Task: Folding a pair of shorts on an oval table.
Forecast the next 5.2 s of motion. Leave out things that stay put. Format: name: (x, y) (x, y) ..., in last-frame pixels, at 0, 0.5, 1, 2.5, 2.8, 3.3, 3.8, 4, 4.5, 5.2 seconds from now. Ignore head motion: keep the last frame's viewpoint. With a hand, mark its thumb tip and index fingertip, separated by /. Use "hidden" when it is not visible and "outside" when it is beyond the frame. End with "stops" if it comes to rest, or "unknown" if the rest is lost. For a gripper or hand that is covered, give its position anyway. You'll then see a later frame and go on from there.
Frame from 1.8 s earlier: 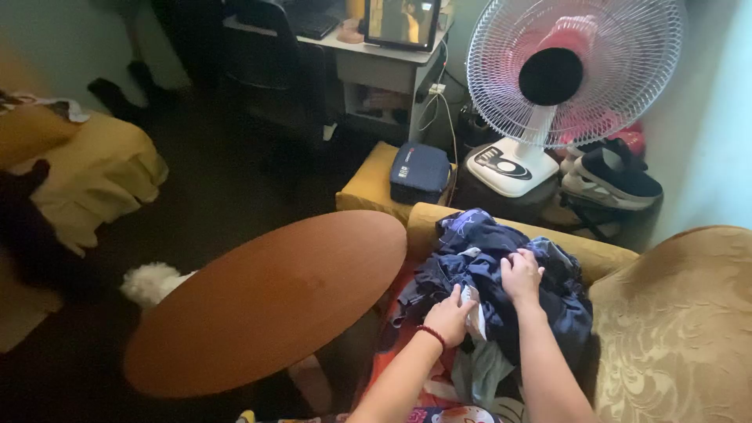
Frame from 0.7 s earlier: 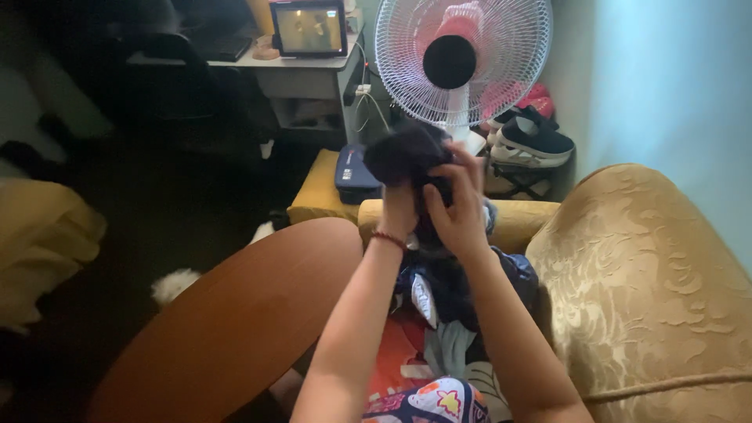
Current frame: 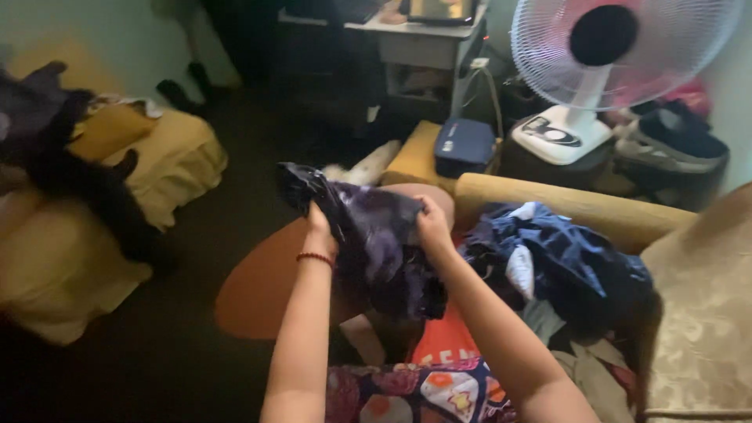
black shorts with purple lightning print: (374, 241) (354, 256) (342, 252) (390, 255) (362, 248) (359, 263) (335, 213) (333, 211) (350, 233) (413, 203)
left hand: (316, 187)/(337, 187) (333, 228)/(320, 204) (309, 178)/(306, 169) (307, 239)/(306, 228) (244, 186)/(241, 180) (267, 257)/(271, 249) (208, 181)/(205, 176) (194, 173)/(200, 167) (240, 201)/(244, 182) (340, 146)/(335, 141)
right hand: (409, 210)/(404, 199) (358, 188)/(372, 175) (360, 223)/(361, 208) (458, 166)/(456, 177) (445, 182)/(448, 178) (455, 191)/(448, 185) (453, 135)/(459, 132) (442, 144)/(449, 127) (452, 160)/(455, 153) (515, 136)/(523, 132)

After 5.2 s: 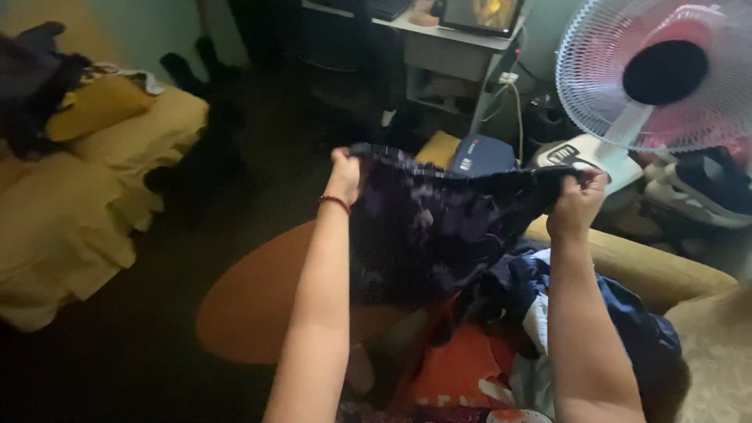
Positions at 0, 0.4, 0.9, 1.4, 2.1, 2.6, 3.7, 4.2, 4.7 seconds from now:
black shorts with purple lightning print: (435, 229) (377, 228) (354, 266) (357, 270) (344, 280) (343, 275) (343, 277) (336, 280) (328, 277)
left hand: (360, 154)/(354, 148) (298, 176)/(293, 159) (320, 332)/(296, 327) (309, 342)/(312, 344) (285, 348)/(285, 341) (279, 344)/(284, 339) (352, 316)/(350, 310) (354, 316)/(355, 298) (346, 308)/(346, 294)
right hand: (562, 172)/(573, 168) (401, 304)/(381, 287) (417, 294)/(416, 282) (458, 283)/(457, 282) (408, 317)/(409, 309) (344, 342)/(347, 332) (347, 351)/(345, 341) (332, 360)/(326, 360) (334, 356)/(326, 349)

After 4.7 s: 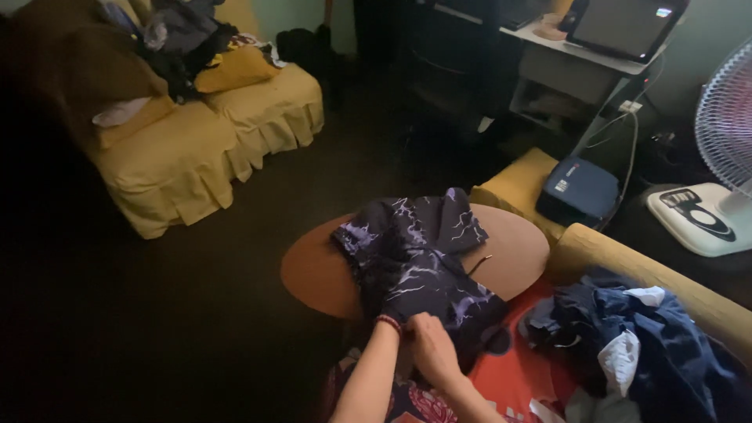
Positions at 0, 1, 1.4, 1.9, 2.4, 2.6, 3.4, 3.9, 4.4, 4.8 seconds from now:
black shorts with purple lightning print: (418, 264) (418, 256) (414, 264) (421, 270) (427, 254) (435, 253) (452, 283) (445, 281) (419, 258) (406, 250)
left hand: (428, 298)/(428, 286) (389, 270)/(406, 263) (397, 275)/(410, 270) (391, 327)/(390, 311) (350, 255)/(356, 245) (331, 224)/(332, 226) (362, 326)/(365, 313) (347, 280)/(346, 271) (350, 272)/(348, 274) (328, 281)/(330, 268)
right hand: (413, 338)/(408, 329) (424, 326)/(421, 302) (456, 318)/(462, 298) (484, 284)/(488, 281) (541, 262)/(539, 260) (558, 249)/(558, 247) (630, 285)/(620, 290) (551, 251)/(553, 250) (483, 270)/(509, 269) (489, 253)/(487, 252)

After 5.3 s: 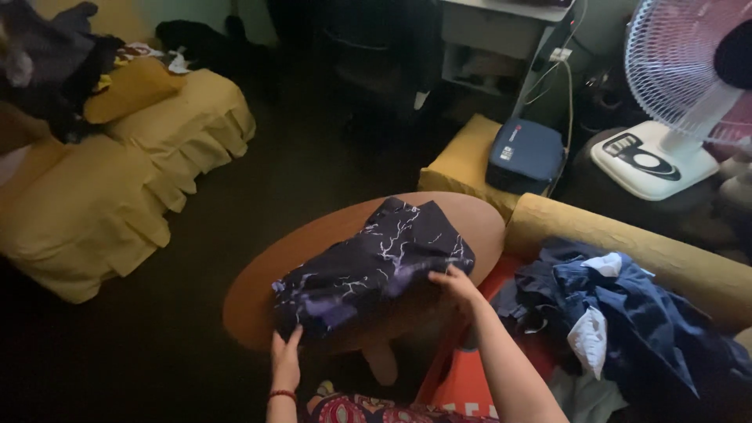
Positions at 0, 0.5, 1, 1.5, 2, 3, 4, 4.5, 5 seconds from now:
black shorts with purple lightning print: (374, 268) (372, 284) (383, 328) (381, 316) (403, 346) (401, 239) (369, 304) (364, 302) (367, 262)
left hand: (302, 325)/(297, 317) (279, 312)/(272, 305) (272, 285)/(266, 249) (257, 280)/(239, 262) (276, 260)/(264, 252) (283, 290)/(284, 269) (279, 343)/(257, 340) (285, 305)/(273, 312) (291, 287)/(277, 289)
right hand: (427, 279)/(426, 276) (445, 250)/(447, 250) (493, 247)/(492, 222) (513, 275)/(513, 260) (514, 327)/(506, 310) (503, 274)/(492, 261) (492, 293)/(498, 295) (459, 285)/(468, 282) (473, 233)/(482, 236)

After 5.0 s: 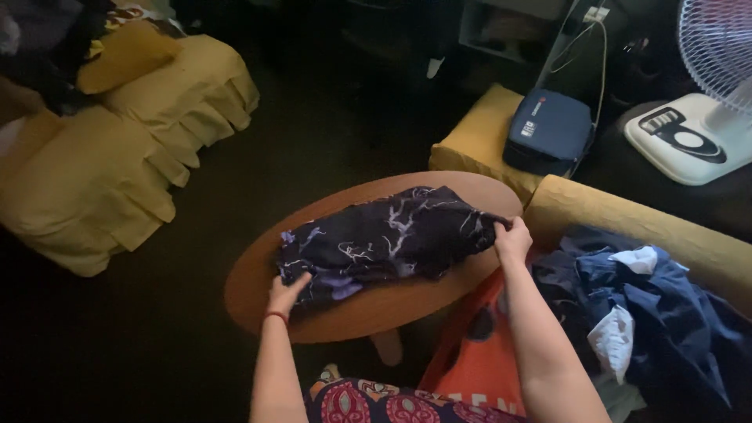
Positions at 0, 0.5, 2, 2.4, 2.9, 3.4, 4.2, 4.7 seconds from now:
black shorts with purple lightning print: (382, 244) (380, 265) (390, 301) (387, 302) (364, 356) (372, 329) outside (364, 416)
left hand: (303, 268)/(289, 270) (287, 296)/(271, 292) (299, 367)/(298, 340) (285, 354)/(278, 335) (224, 281)/(206, 256) (243, 238)/(214, 195) (311, 284)/(295, 207) (335, 306)/(323, 213)
right hand: (497, 217)/(506, 220) (493, 241)/(496, 252) (422, 336)/(435, 322) (427, 315)/(438, 307) (472, 276)/(462, 247) (507, 254)/(512, 248) (441, 343)/(461, 262) (436, 331)/(430, 296)

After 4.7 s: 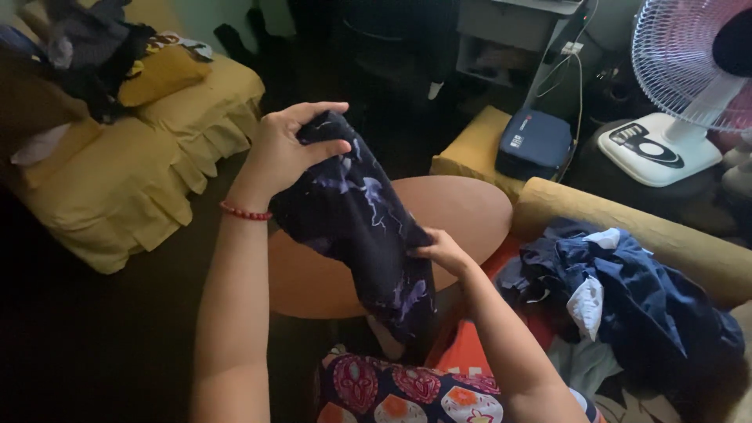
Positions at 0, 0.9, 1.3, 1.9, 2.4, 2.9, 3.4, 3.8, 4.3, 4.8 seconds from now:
black shorts with purple lightning print: (358, 229) (383, 214) (391, 191) (382, 242) (383, 247) (382, 244) stops
left hand: (348, 146)/(345, 105) (297, 178)/(292, 173) (289, 224)/(287, 211) (323, 271)/(315, 251) (328, 274)/(320, 256) (330, 274)/(319, 257) (356, 283)/(347, 263) (350, 279)/(338, 257) (350, 277)/(337, 256) (376, 306)/(384, 286)
right hand: (410, 252)/(407, 232) (474, 206)/(468, 198) (469, 210)/(464, 199) (459, 233)/(463, 227) (452, 228)/(462, 227) (421, 253)/(431, 230) (419, 282)/(423, 257) (426, 276)/(431, 251) (439, 275)/(424, 252) (436, 291)/(420, 271)

